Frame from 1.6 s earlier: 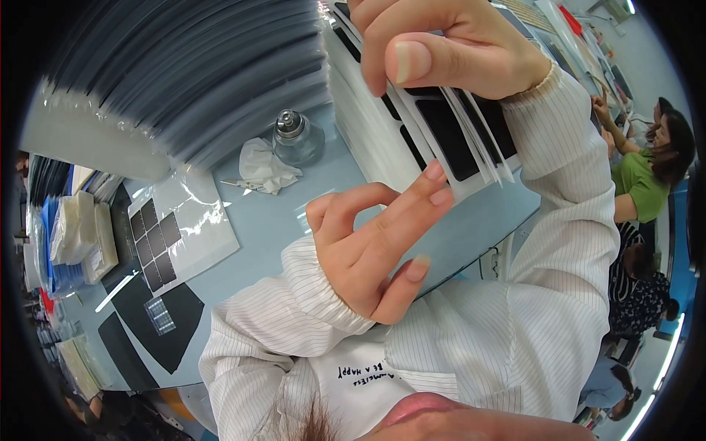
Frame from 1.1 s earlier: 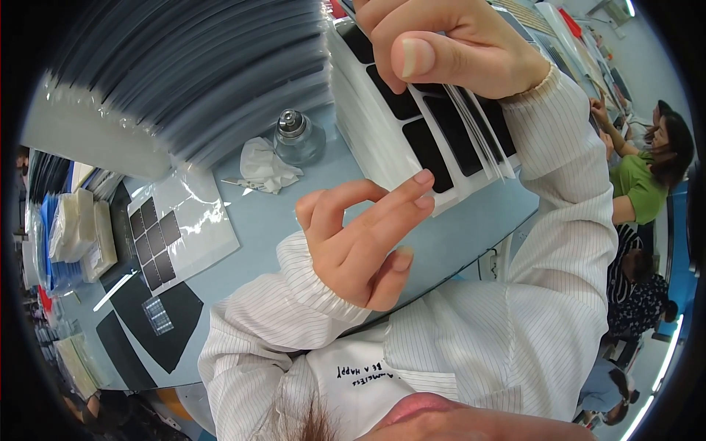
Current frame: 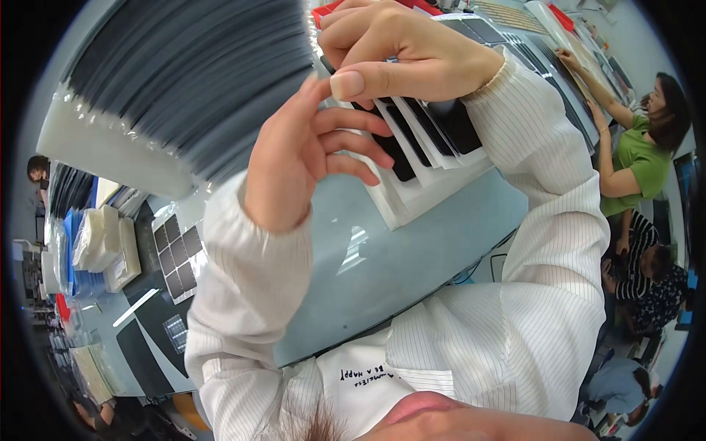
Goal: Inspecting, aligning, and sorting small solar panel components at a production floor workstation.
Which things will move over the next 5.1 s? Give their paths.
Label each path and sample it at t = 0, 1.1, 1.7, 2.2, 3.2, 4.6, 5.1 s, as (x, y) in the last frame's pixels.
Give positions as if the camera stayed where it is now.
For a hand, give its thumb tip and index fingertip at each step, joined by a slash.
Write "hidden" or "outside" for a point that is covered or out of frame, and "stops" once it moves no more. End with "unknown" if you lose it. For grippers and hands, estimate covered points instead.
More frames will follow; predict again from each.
batch of white sheets with black solar cells: (439, 119) (478, 59) (256, 261) (235, 268) (196, 313) (153, 324) (152, 324)
left hand: (303, 79)/(358, 97) outside/(405, 8) (119, 312)/(122, 250) (205, 318)/(175, 300) (171, 346)/(170, 329) (167, 362)/(173, 357) (161, 368)/(181, 372)
right hand: (342, 83)/(388, 98) (577, 108)/(501, 71) (423, 271)/(390, 206) (318, 265)/(299, 225) (212, 295)/(202, 271) (191, 337)/(188, 309) (273, 336)/(254, 313)

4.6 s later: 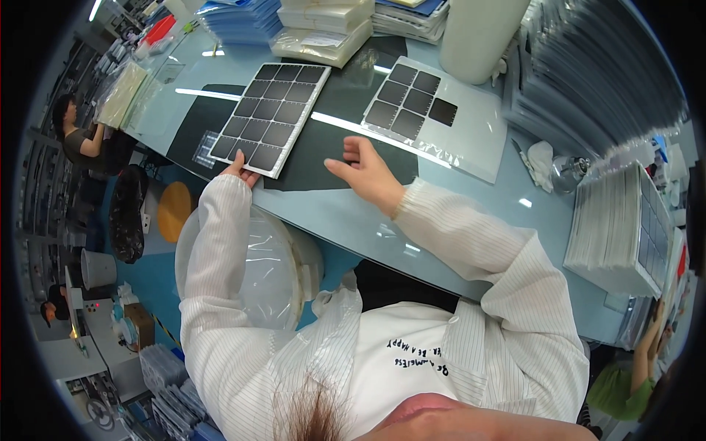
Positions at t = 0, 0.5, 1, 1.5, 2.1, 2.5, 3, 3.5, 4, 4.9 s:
left hand: (235, 151)/(242, 154) (221, 150)/(233, 173) (528, 181)/(530, 178) (610, 266)/(636, 259) (612, 296)/(635, 267) (610, 281)/(633, 254) (612, 290)/(634, 236) (619, 305)/(634, 230) (617, 296)/(636, 234) (627, 307)/(638, 267)
right hand: (329, 163)/(348, 141) (475, 257)/(475, 223) (663, 236)/(667, 218) (640, 189)/(634, 186) (649, 195)/(637, 198) (659, 185)/(639, 181) (674, 247)/(664, 259) (671, 254)/(661, 260) (677, 256)/(671, 254) (665, 217)/(653, 204)

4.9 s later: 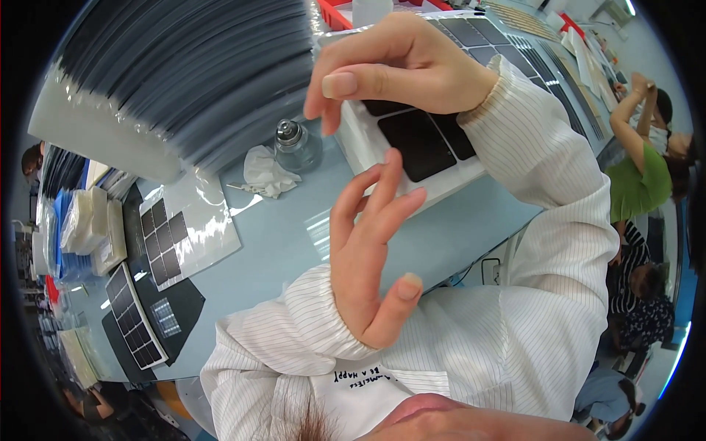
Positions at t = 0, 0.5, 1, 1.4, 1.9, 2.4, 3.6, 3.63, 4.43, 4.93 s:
batch of white sheets with black solar cells: (469, 53) (447, 126) (431, 131) (431, 129) (431, 125) (425, 128) (440, 134) (439, 134) (451, 136) (447, 136)
left hand: (422, 278)/(414, 186) (408, 254)/(399, 188) (414, 269)/(417, 191) (413, 263)/(411, 198) (410, 268)/(407, 200) (416, 268)/(421, 207) (413, 274)/(414, 210) (408, 274)/(408, 211) (412, 270)/(407, 208) (425, 278)/(432, 211)
right hand: (340, 96)/(316, 106) (370, 60)/(353, 86) (364, 104)/(354, 109) (358, 62)/(354, 95) (357, 58)/(362, 93) (345, 49)/(350, 86) (380, 107)/(390, 122) (381, 107)/(391, 121) (409, 156)/(373, 110) (409, 156)/(377, 110)

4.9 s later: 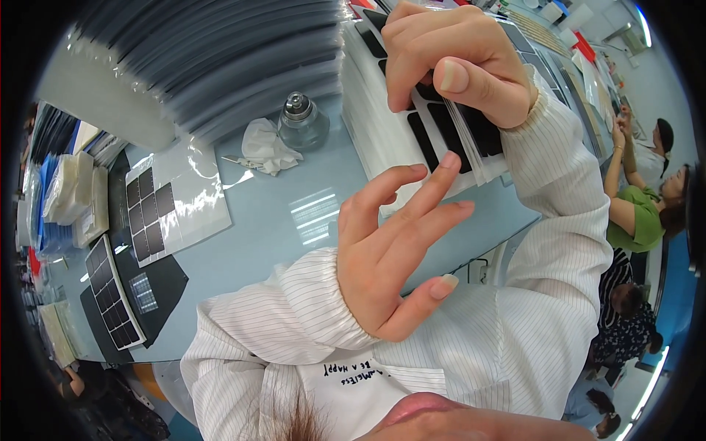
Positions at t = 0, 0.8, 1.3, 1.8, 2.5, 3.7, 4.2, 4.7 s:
batch of white sheets with black solar cells: (477, 130) (470, 126) (472, 126) (468, 126) (459, 125) (463, 124) (475, 114) (472, 76)
left hand: (440, 273)/(453, 205) (440, 275)/(452, 210) (429, 272)/(435, 212) (429, 273)/(436, 212) (437, 272)/(446, 211) (450, 289)/(453, 219) (329, 82)/(378, 87) (409, 26)/(399, 68)
right hand: (449, 144)/(412, 92) (461, 148)/(415, 89) (452, 140)/(414, 92) (469, 147)/(416, 100) (462, 138)/(409, 93) (488, 147)/(419, 104) (488, 134)/(427, 90) outside/(507, 9)

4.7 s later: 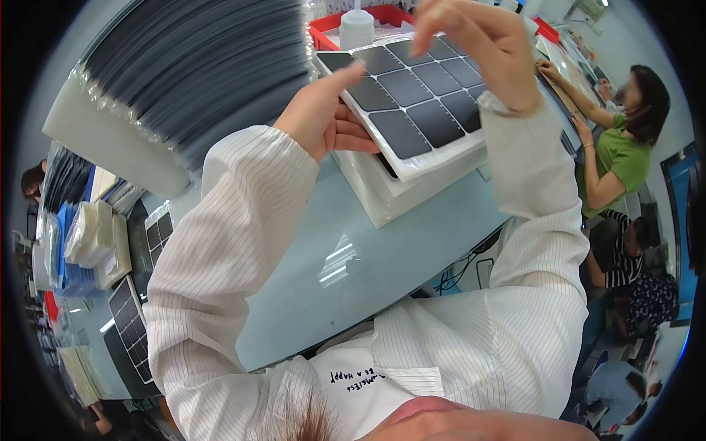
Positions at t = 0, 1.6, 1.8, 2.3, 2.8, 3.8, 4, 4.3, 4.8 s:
batch of white sheets with black solar cells: (425, 94) (222, 258) (227, 270) (232, 275) (229, 272) (139, 324) stops
left hand: (363, 65)/(366, 100) (177, 312)/(159, 289) (189, 316)/(174, 301) (196, 322)/(182, 302) (190, 318)/(179, 300) (149, 371)/(150, 365) (150, 370)/(151, 365) (149, 366)/(158, 364) (154, 364)/(176, 374)
right hand: outside/(423, 35) (307, 260)/(293, 227) (306, 257)/(292, 223) (310, 248)/(298, 212) (297, 238)/(284, 209) (117, 290)/(114, 277) (117, 290)/(114, 278) (119, 290)/(112, 278) (126, 277)/(121, 268)

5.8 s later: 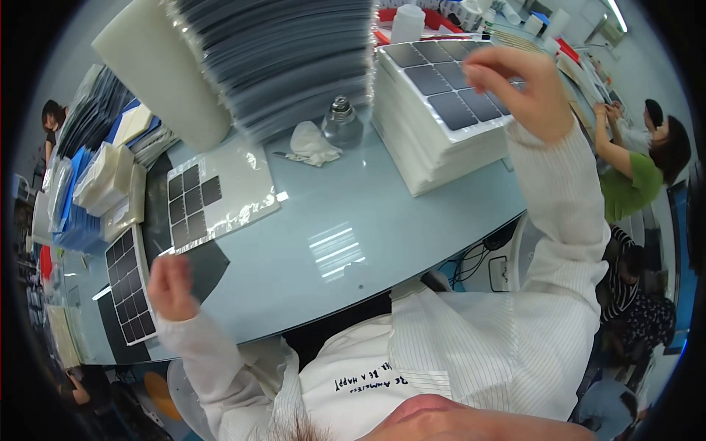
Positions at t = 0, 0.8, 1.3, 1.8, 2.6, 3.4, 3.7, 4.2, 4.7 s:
batch of white sheets with black solar cells: (463, 79) (463, 79) (463, 79) (441, 92) (455, 91) (441, 97) (447, 97) (447, 99) (453, 92)
left hand: (169, 263)/(181, 268) (439, 163)/(444, 125) (436, 152)/(431, 112) (434, 164)/(432, 127) (441, 160)/(441, 122) (443, 176)/(443, 133) (440, 168)/(440, 128) (439, 174)/(439, 138) (436, 168)/(435, 133)
right hand: (473, 76)/(468, 68) outside/(389, 19) outside/(385, 15) (383, 38)/(377, 73) (403, 33)/(414, 71) (391, 35)/(400, 73) (400, 18)/(406, 68) (364, 39)/(382, 78) (400, 21)/(407, 69)

